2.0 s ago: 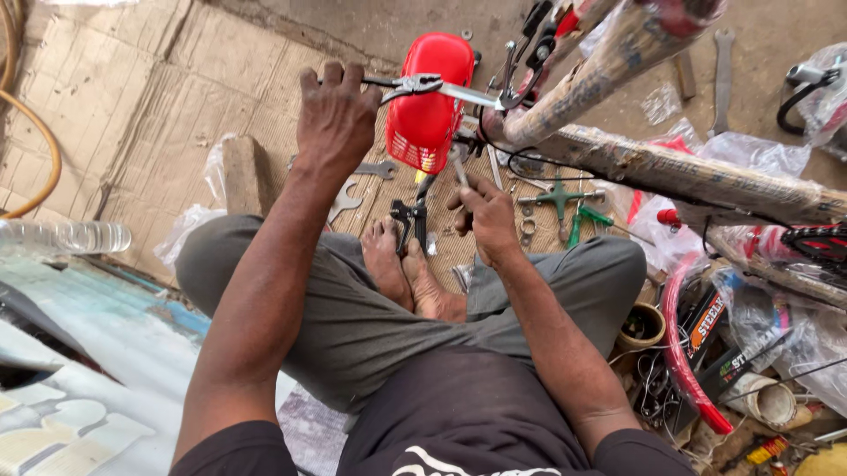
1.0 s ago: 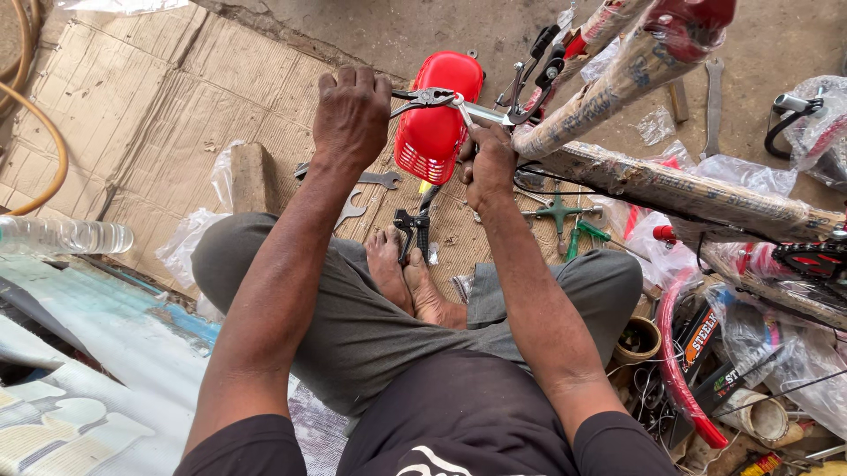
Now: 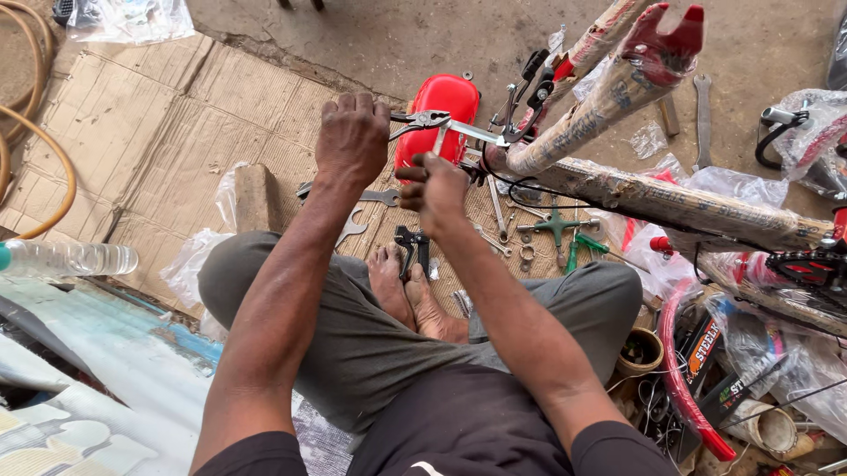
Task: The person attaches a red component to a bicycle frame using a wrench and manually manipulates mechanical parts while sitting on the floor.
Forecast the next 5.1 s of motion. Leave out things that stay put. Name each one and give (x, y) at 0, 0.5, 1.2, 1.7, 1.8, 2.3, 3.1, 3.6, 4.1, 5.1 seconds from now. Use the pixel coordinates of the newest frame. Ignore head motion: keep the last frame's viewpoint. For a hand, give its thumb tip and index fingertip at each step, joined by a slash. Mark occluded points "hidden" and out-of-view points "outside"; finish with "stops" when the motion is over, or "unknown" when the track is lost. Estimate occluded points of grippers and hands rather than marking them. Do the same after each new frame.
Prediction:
metal pliers with dark handles: (417, 120) (416, 117) (417, 115) (418, 117) (416, 118) (414, 117) (375, 103) (492, 260) (476, 272) (489, 189)
small silver wrench: (438, 143) (457, 153) (453, 134) (446, 134) (441, 136) (427, 134) (446, 217) (498, 235) (484, 291) (505, 213)
left hand: (373, 126)/(371, 114) (370, 120)/(368, 116) (372, 120)/(371, 114) (373, 123)/(372, 116) (374, 124)/(372, 115) (375, 127)/(368, 114) (345, 126)/(345, 129) (484, 271)/(473, 263) (491, 161)/(479, 143) (495, 146)/(492, 138)
right hand: (428, 152)/(410, 156) (447, 177)/(441, 177) (458, 147)/(444, 152) (442, 145)/(429, 146) (434, 145)/(421, 146) (414, 137)/(406, 142) (440, 230)/(445, 232) (501, 235)/(488, 234) (471, 297)/(464, 281) (466, 250)/(463, 200)

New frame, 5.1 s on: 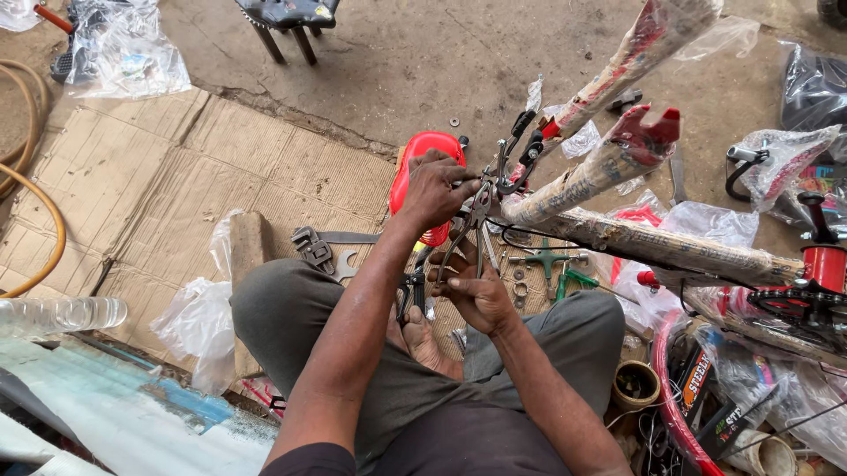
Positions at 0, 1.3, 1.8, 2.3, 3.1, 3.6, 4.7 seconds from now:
metal pliers with dark handles: (472, 225) (475, 225) (475, 227) (465, 283) (447, 286) stops
red bicycle frame with paper-wrapped fork: (614, 235) (614, 235) (614, 235) (631, 249) (662, 282) (618, 242) (584, 270)
left hand: (476, 186)/(473, 179) (478, 181)/(469, 183) (480, 183)/(470, 185) (480, 186)/(480, 179) (510, 173)/(505, 148) (526, 162)/(523, 130) (527, 140)/(532, 166)
right hand: (453, 282)/(449, 235) (466, 253)/(451, 246) (460, 251)/(449, 245) (463, 298)/(458, 293) (503, 219)/(506, 203) (487, 298)/(482, 287) (564, 213)/(554, 223)

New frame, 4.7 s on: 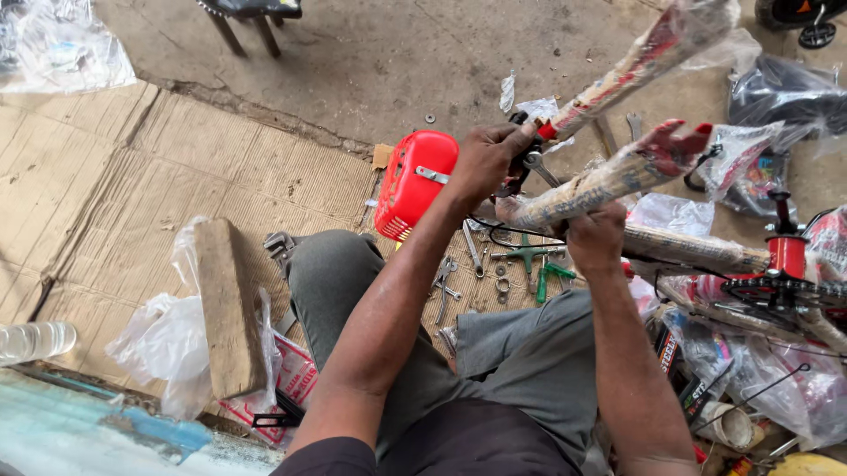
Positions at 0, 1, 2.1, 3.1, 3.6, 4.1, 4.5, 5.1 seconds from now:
small silver wrench: hidden (614, 183) hidden hidden (553, 157) hidden hidden hidden
left hand: (532, 125)/(535, 151) (514, 122)/(534, 146) (519, 121)/(540, 144) (519, 117)/(528, 145) (521, 124)/(533, 161) (508, 120)/(524, 157) stops
right hand: (565, 196)/(555, 206) (630, 166)/(630, 153) (527, 196)/(529, 183) (543, 188)/(548, 176) (533, 159)/(548, 154) (526, 166)/(530, 156) (523, 161)/(532, 160) (558, 191)/(566, 194)

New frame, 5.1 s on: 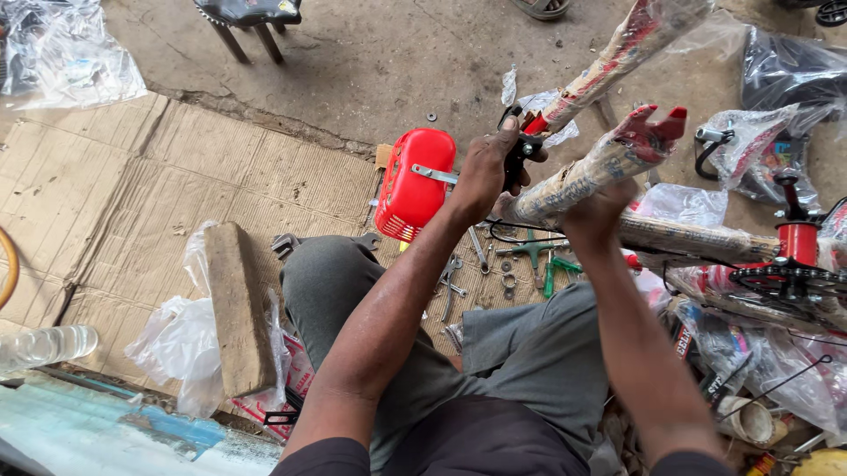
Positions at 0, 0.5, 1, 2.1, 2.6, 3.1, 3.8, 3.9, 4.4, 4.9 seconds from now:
small silver wrench: hidden (549, 305) (549, 144) hidden hidden hidden (497, 254) (498, 258) (510, 225) (524, 185)
red bicycle frame with paper-wrapped fork: (630, 231) (623, 228) (620, 233) (634, 236) (640, 228) (635, 230) (646, 226) (646, 230) (645, 229) (622, 236)
left hand: (508, 120)/(534, 155) (511, 113)/(539, 147) (514, 119)/(539, 162) (519, 128)/(535, 170) (508, 118)/(518, 137) (489, 151)/(492, 156) (519, 162)/(508, 148) (513, 157)/(505, 148) (519, 163)/(520, 173) (502, 167)/(491, 145)
right hand: (558, 186)/(566, 190) (556, 292)/(544, 298) (570, 149)/(564, 131) (555, 182)/(564, 167) (576, 179)/(580, 179) (559, 175)/(562, 170) (517, 224)/(516, 223) (514, 226)/(515, 226) (490, 218)/(489, 216) (524, 256)/(525, 241)

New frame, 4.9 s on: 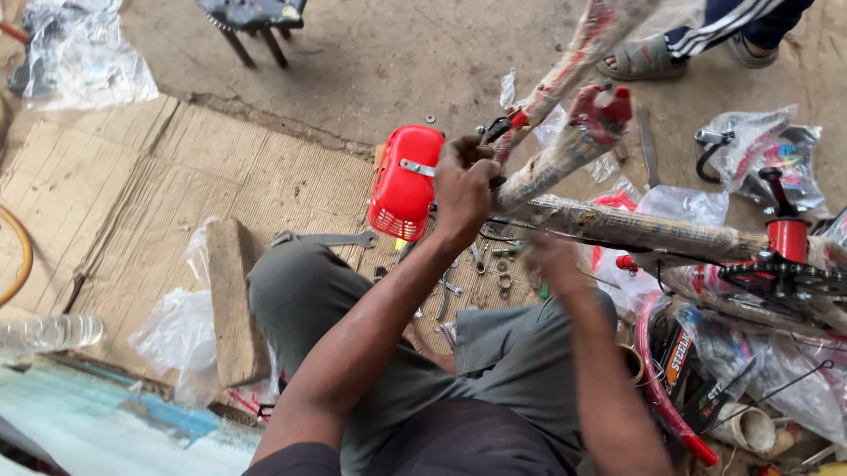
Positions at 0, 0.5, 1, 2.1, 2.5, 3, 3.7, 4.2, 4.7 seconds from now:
small silver wrench: (519, 177) (535, 125) (536, 149) (529, 116) (529, 118) (535, 127) (542, 139) (535, 140) (545, 138)
red bicycle frame with paper-wrapped fork: (614, 226) (599, 221) (601, 219) (622, 219) (617, 213) (625, 217) (616, 227) (624, 227) (631, 223)
left hand: (492, 159)/(482, 137) (494, 148)/(485, 137) (501, 142)/(490, 134) (487, 152)/(490, 131) (493, 156)/(501, 141) (504, 149)/(504, 140) (489, 131)/(504, 145) (496, 148)/(512, 144) (509, 163)/(516, 146)
right hand: (521, 249)/(523, 234) (550, 145)/(553, 128) (551, 168)/(553, 144) (561, 146)/(565, 129) (550, 131)/(548, 120) (525, 171)/(522, 154) (554, 160)/(561, 151) (542, 165)/(545, 154) (534, 164)/(532, 147)

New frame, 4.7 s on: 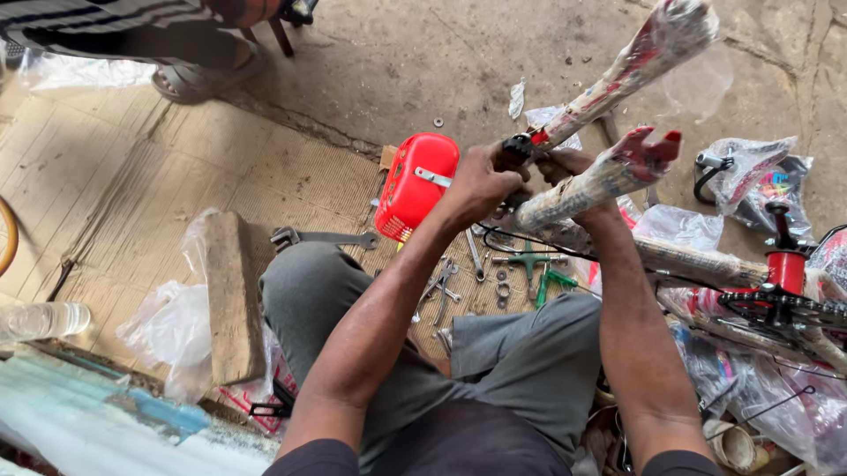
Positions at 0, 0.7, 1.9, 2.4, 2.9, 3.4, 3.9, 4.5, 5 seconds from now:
small silver wrench: (556, 163) (534, 156) hidden hidden (522, 98) (513, 97) (514, 97) (566, 151) (555, 147)
red bicycle frame with paper-wrapped fork: (638, 253) (616, 257) (611, 239) (618, 248) (618, 225) (623, 220) (624, 226) (615, 228) (637, 241)
left hand: (522, 185)/(530, 169) (497, 159)/(513, 164) (508, 150)/(510, 164) (525, 162)/(527, 159) (528, 163)/(528, 157) (527, 161)/(529, 157) (528, 157)/(525, 155) (532, 157)/(530, 154) (521, 151)/(525, 158)
right hand: (544, 187)/(542, 170) (563, 183)/(553, 166) (602, 150)/(599, 138) (542, 115)/(533, 107) (521, 127)/(524, 139) (519, 130)/(515, 138) (512, 132)/(518, 139) (590, 154)/(580, 147) (564, 159)/(566, 144)

